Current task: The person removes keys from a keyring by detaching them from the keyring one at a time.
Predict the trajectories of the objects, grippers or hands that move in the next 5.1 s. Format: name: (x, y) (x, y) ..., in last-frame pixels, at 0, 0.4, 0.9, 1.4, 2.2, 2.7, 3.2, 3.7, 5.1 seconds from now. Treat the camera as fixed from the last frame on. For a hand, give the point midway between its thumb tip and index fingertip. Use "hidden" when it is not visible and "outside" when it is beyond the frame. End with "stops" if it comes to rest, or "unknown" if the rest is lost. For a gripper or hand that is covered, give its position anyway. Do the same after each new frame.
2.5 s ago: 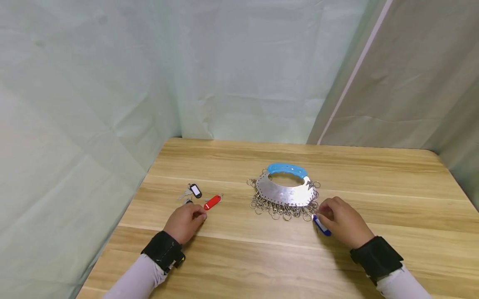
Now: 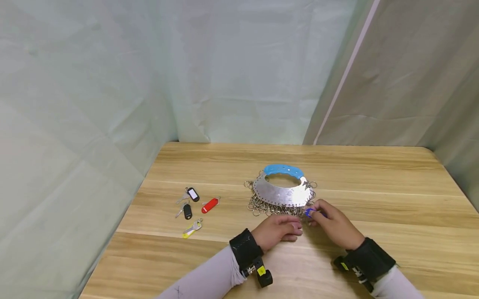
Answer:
key with blue tag: (309, 213) (304, 215) (298, 221) (289, 223) (285, 220) (288, 217) (288, 215) (282, 213) (282, 212)
left hand: (291, 225) (291, 217) (291, 213) stops
right hand: (303, 214) (297, 214) (289, 221) (291, 218) (291, 213) (290, 215) (290, 214) (291, 215) (288, 211)

